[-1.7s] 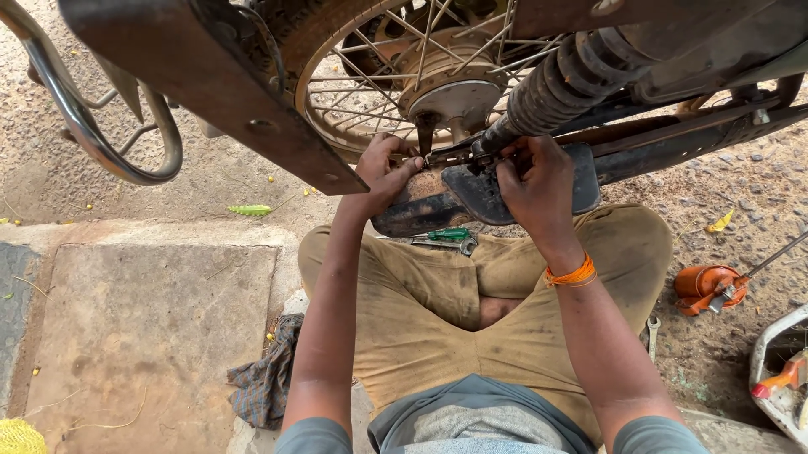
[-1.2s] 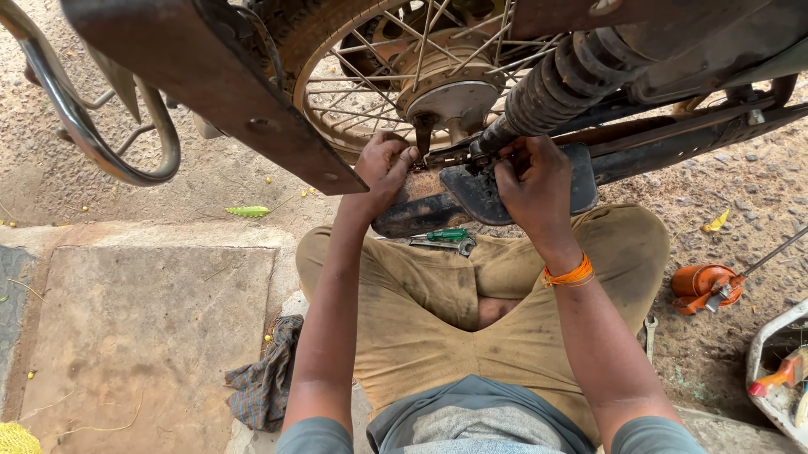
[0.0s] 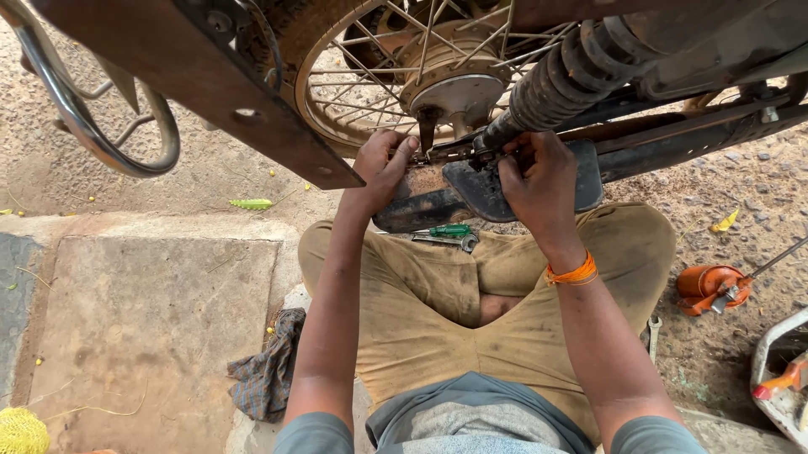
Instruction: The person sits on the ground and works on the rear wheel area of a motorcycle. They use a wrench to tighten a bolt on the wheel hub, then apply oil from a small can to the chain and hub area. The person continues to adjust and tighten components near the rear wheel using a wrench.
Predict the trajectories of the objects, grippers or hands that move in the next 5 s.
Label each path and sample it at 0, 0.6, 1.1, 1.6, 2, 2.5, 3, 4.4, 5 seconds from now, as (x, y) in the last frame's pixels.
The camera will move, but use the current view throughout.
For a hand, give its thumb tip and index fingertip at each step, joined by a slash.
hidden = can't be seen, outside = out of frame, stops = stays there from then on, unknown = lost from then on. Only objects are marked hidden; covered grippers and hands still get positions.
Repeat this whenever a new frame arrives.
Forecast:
left hand: (417, 145)/(407, 149) (415, 147)/(405, 153) (443, 172)/(409, 160) (468, 195)/(411, 150) (462, 187)/(407, 138) (461, 184)/(406, 135) (451, 170)/(413, 151) (495, 204)/(428, 149) (460, 171)/(421, 140)
right hand: (508, 154)/(512, 145) (508, 155)/(512, 145) (511, 157)/(514, 143) (514, 158)/(519, 143) (516, 158)/(522, 145) (514, 158)/(519, 146) (513, 158)/(517, 144) (520, 154)/(527, 145) (530, 153)/(535, 142)

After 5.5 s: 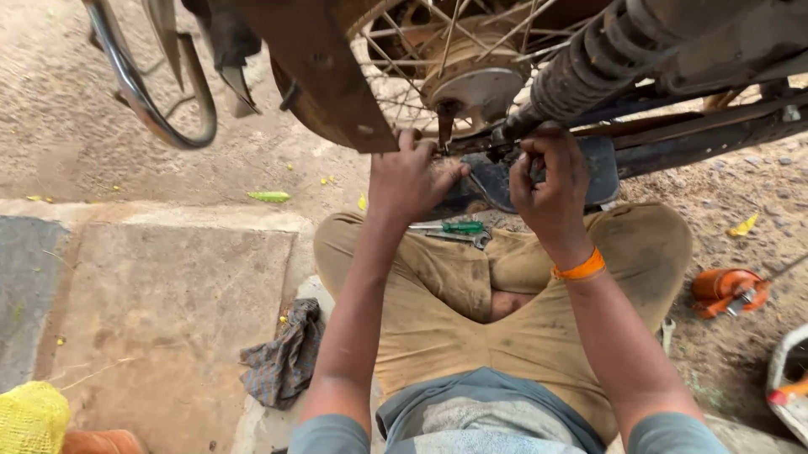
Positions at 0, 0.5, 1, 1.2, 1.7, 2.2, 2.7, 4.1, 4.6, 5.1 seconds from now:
small silver open-ended wrench: (667, 338) (667, 338) (667, 338) (667, 338) (653, 312) (635, 278) (609, 230) (476, 149) (473, 149) (467, 152)
left hand: (466, 173)/(424, 149) (426, 148)/(418, 149) (414, 153)/(408, 152) (409, 151)/(394, 159) (409, 148)/(397, 136) (423, 149)/(411, 139) (423, 158)/(416, 146) (410, 160)/(412, 147) (418, 160)/(416, 158) (418, 151)/(418, 160)
right hand: (527, 157)/(528, 149) (506, 254)/(504, 248) (500, 230)/(485, 211) (534, 247)/(526, 227) (653, 323)/(663, 324) (652, 333)/(667, 335) (608, 237)/(636, 235) (470, 148)/(466, 128) (476, 146)/(475, 124) (476, 146)/(473, 128)

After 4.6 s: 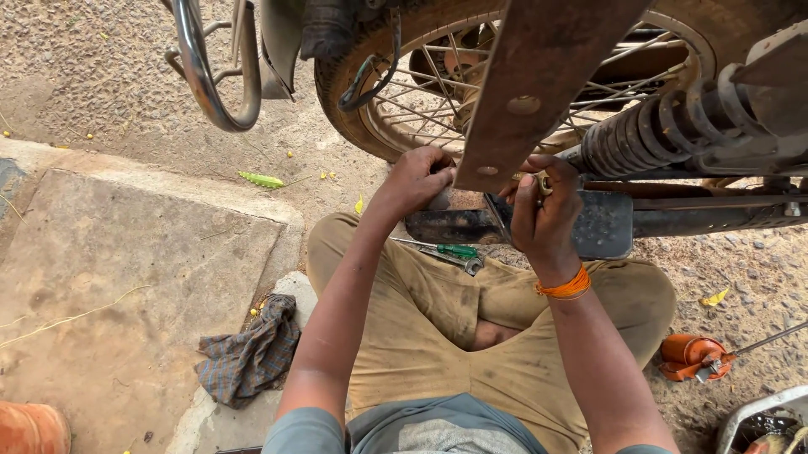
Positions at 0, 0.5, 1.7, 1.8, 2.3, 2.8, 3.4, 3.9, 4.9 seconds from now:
small silver open-ended wrench: (533, 180) (526, 181) (515, 182) (517, 180) (516, 176) (520, 175) (526, 176) stops
left hand: (453, 172)/(449, 170) (453, 163)/(448, 172) (464, 172)/(454, 158) (464, 172)/(456, 162) (461, 167)/(453, 158) (455, 180)/(449, 154) (460, 173)/(458, 156) (458, 177)/(463, 165) (475, 177)/(463, 167)
right hand: (529, 176)/(535, 155) (530, 176)/(531, 158) (529, 172)/(522, 164) (528, 172)/(522, 164) (531, 171)/(525, 161) (532, 171)/(526, 162) (545, 172)/(540, 163) stops

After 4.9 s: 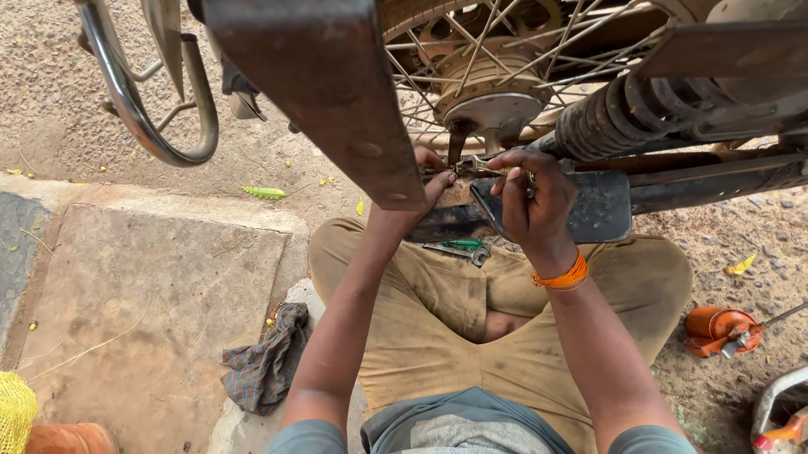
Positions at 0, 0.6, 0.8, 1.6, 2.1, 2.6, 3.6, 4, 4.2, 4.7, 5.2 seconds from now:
small silver open-ended wrench: (501, 172) (499, 171) (498, 172) (493, 154) (494, 158) (492, 166) (448, 150) (447, 124) (443, 124) (430, 122) (450, 120)
left hand: (452, 174)/(440, 165) (444, 172)/(439, 156) (440, 180)/(433, 163) (444, 181)/(436, 161) (444, 178)/(435, 159) (440, 182)/(434, 166) (440, 166)/(442, 161) stops
right hand: (517, 163)/(508, 159) (515, 163)/(507, 160) (514, 164)/(507, 160) (495, 166)/(511, 140) (493, 170)/(506, 140) (492, 168)/(502, 141) (453, 139)/(452, 120) (436, 120)/(443, 88) (435, 112)/(441, 94) (420, 117)/(428, 119) (440, 108)/(443, 106)

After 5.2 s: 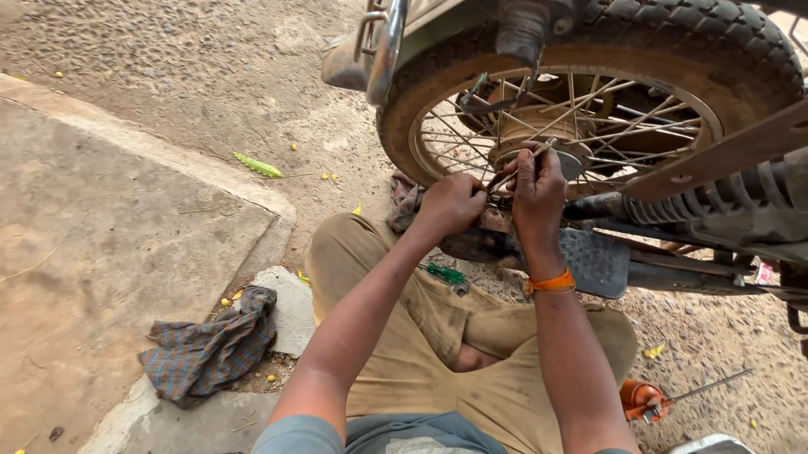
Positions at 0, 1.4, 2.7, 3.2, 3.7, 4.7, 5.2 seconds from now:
small silver open-ended wrench: (523, 164) (507, 200) (533, 200) (536, 201) (536, 204) (537, 208) (536, 210)
left hand: (483, 194)/(479, 198) (475, 205)/(471, 207) (482, 189)/(476, 189) (484, 187)/(474, 189) (481, 185)/(468, 186) (478, 187)/(477, 187) (473, 183)/(477, 189)
right hand: (523, 151)/(518, 150) (499, 196)/(501, 187) (517, 193)/(522, 179) (520, 194)/(525, 181) (522, 195)/(529, 185) stops

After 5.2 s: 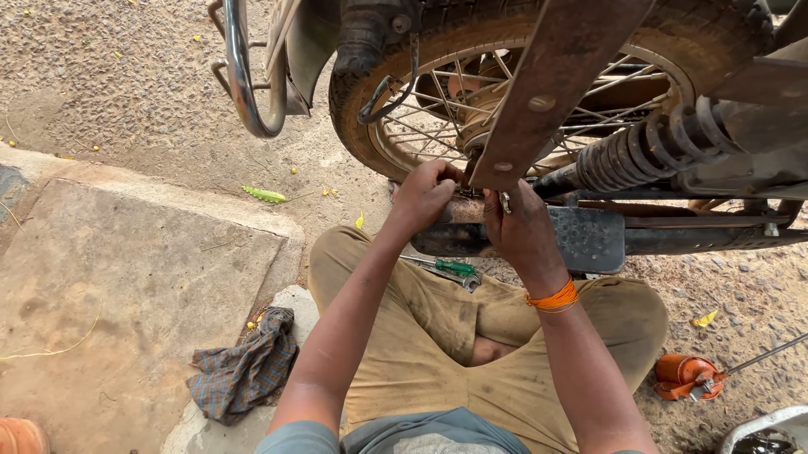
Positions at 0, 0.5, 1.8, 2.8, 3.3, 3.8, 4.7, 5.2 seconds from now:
left hand: (450, 180)/(458, 185) (450, 181)/(448, 196) (483, 228)/(451, 172) (491, 244)/(456, 184) (505, 268)/(458, 185) (483, 235)/(465, 188) (480, 218)/(479, 177) (483, 213)/(473, 182)

